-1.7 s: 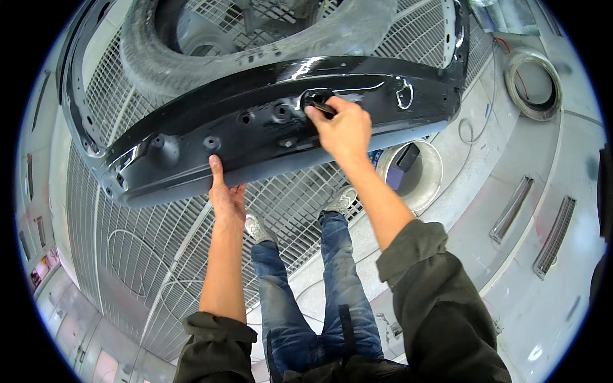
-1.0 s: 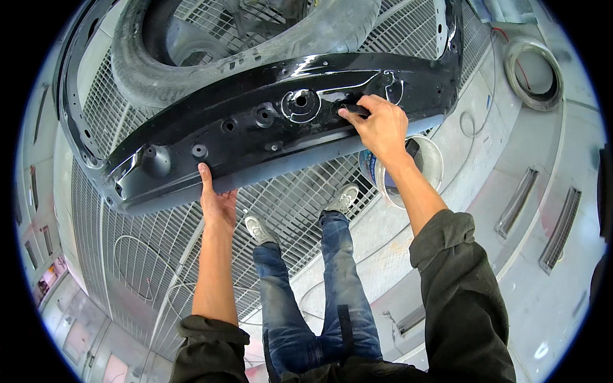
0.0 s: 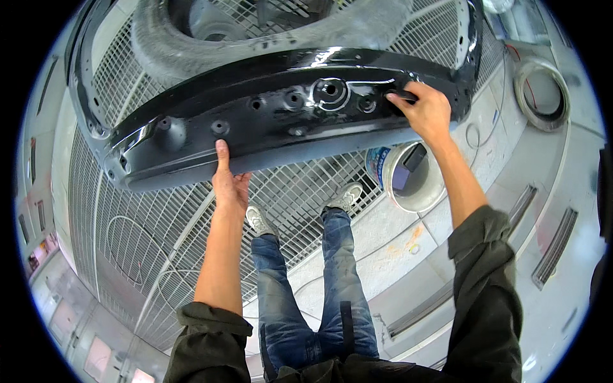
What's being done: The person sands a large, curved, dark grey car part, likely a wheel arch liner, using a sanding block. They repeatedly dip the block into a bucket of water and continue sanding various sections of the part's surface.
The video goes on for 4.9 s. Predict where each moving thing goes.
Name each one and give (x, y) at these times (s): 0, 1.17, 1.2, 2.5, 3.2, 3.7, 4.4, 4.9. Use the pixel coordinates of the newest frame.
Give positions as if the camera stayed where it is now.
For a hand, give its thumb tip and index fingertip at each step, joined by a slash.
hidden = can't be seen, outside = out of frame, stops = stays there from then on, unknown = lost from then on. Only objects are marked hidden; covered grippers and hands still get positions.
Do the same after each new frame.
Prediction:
black sandpaper sheet: (404, 96) (327, 94) (328, 94) (209, 118) (187, 146) (191, 154) (173, 156) (177, 158)
left hand: (222, 141)/(234, 149) (236, 137)/(247, 148) (236, 137)/(246, 148) (160, 164)/(169, 163) (168, 162)/(173, 161) stops
right hand: (383, 104)/(401, 104) (309, 99)/(335, 100) (312, 97)/(337, 101) (198, 128)/(198, 108) (197, 161)/(179, 120) (205, 161)/(187, 123) (186, 166)/(168, 130) (193, 164)/(174, 128)

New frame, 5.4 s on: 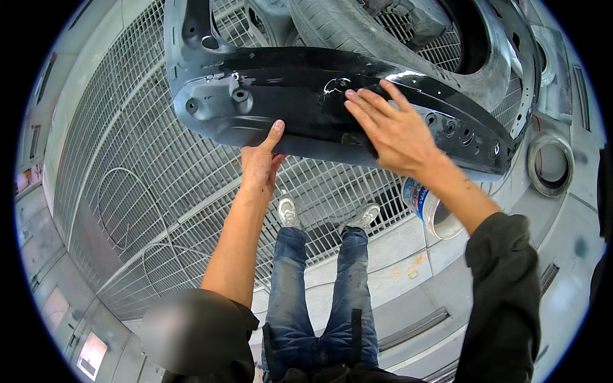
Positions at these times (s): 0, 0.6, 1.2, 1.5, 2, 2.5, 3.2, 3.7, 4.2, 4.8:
black sandpaper sheet: (366, 134) (321, 136) (397, 167) (406, 154) (368, 166) (372, 141) (395, 168) (388, 158) (439, 154) (443, 140)
left hand: (280, 122)/(273, 129) (273, 120)/(270, 123) (267, 122)/(263, 127) (268, 120)/(265, 124) (263, 119)/(263, 123) (263, 118)/(264, 123) (259, 120)/(260, 125) (240, 117)/(246, 120) (232, 118)/(241, 123) (225, 119)/(236, 121)
right hand: (367, 134)/(350, 99) (331, 145)/(325, 104) (400, 166)/(392, 132) (412, 157)/(393, 132) (374, 167)/(372, 129) (378, 137)/(391, 104) (402, 168)/(404, 138) (395, 157)/(393, 129) (439, 159)/(448, 131) (433, 145)/(469, 125)

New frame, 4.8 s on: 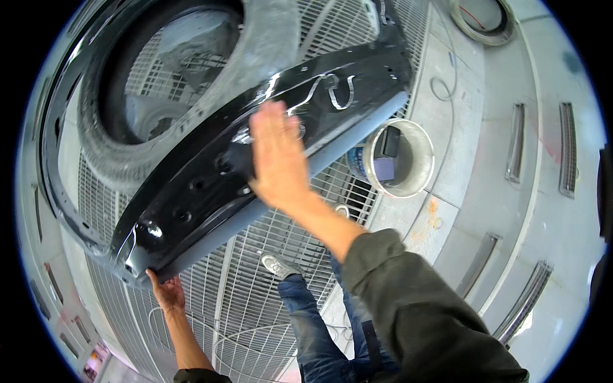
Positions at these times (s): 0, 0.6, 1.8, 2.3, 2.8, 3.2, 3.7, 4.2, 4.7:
black sandpaper sheet: (254, 161) (343, 116) (299, 209) (291, 212) (165, 292) (211, 269) (275, 221) (420, 151) (380, 171)
left hand: (147, 270)/(157, 261) (143, 272)/(154, 264) (151, 272)/(161, 265) (140, 282)/(148, 274) (141, 274)/(150, 268) (141, 275)/(153, 266) (135, 280)/(143, 274) (147, 269)/(162, 260) (149, 263)/(164, 260)
right hand: (258, 169)/(264, 116) (339, 117)/(357, 89) (300, 201)/(274, 191) (292, 203)/(263, 196) (170, 284)/(151, 277) (210, 259)/(190, 251) (277, 207)/(246, 206) (420, 155)/(418, 146) (382, 178)/(385, 180)

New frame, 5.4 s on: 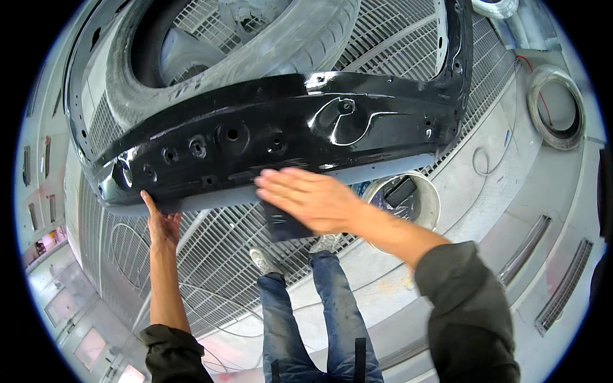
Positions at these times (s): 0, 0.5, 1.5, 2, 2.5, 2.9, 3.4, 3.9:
black sandpaper sheet: (285, 217) (266, 221) (202, 218) (252, 217) (134, 223) (126, 223) (130, 195) (121, 198)
left hand: (143, 192)/(162, 190) (146, 189)/(167, 189) (152, 183)/(171, 184) (116, 204)/(124, 200) stops
right hand: (299, 206)/(271, 186) (275, 208)/(249, 190) (219, 207)/(194, 189) (254, 210)/(236, 189) (135, 218)/(127, 205) (128, 216)/(119, 204) (143, 207)/(117, 174) (129, 198)/(112, 181)

